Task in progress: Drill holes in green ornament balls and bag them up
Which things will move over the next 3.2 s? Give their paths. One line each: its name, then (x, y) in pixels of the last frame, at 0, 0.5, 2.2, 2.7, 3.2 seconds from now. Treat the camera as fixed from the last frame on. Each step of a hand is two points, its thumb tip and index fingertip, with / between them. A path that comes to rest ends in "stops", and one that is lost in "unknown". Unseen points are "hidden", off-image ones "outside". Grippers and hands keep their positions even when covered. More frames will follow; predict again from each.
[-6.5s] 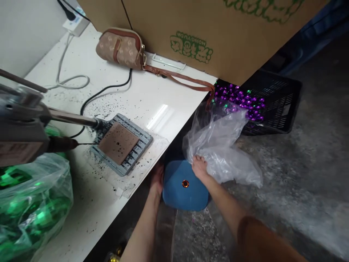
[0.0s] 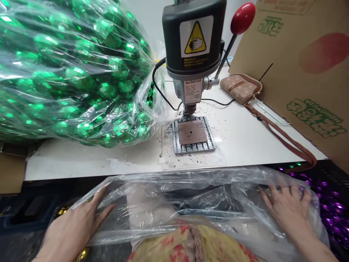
empty clear plastic bag: (199, 205) (196, 198) (187, 187) (187, 188) (196, 189)
left hand: (107, 205)/(104, 186) (109, 178)/(96, 161) (156, 165)/(152, 164) (160, 163)/(152, 162) (158, 160)/(151, 162)
right hand: (263, 186)/(267, 178) (267, 177)/(275, 165) unknown

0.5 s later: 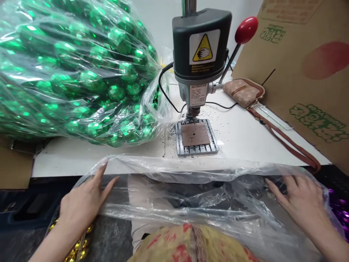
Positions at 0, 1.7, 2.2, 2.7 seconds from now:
empty clear plastic bag: (199, 198) (190, 188) (189, 188) (199, 189)
left hand: (115, 177)/(103, 160) (160, 165)/(155, 164) (164, 164)/(156, 163) (161, 161)/(155, 162)

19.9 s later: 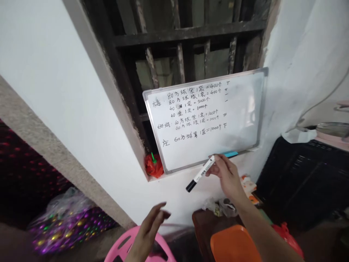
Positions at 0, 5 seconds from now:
white whiteboard marker: (203, 171) (238, 119)
right hand: (216, 154)/(211, 156) (230, 114)/(231, 115)

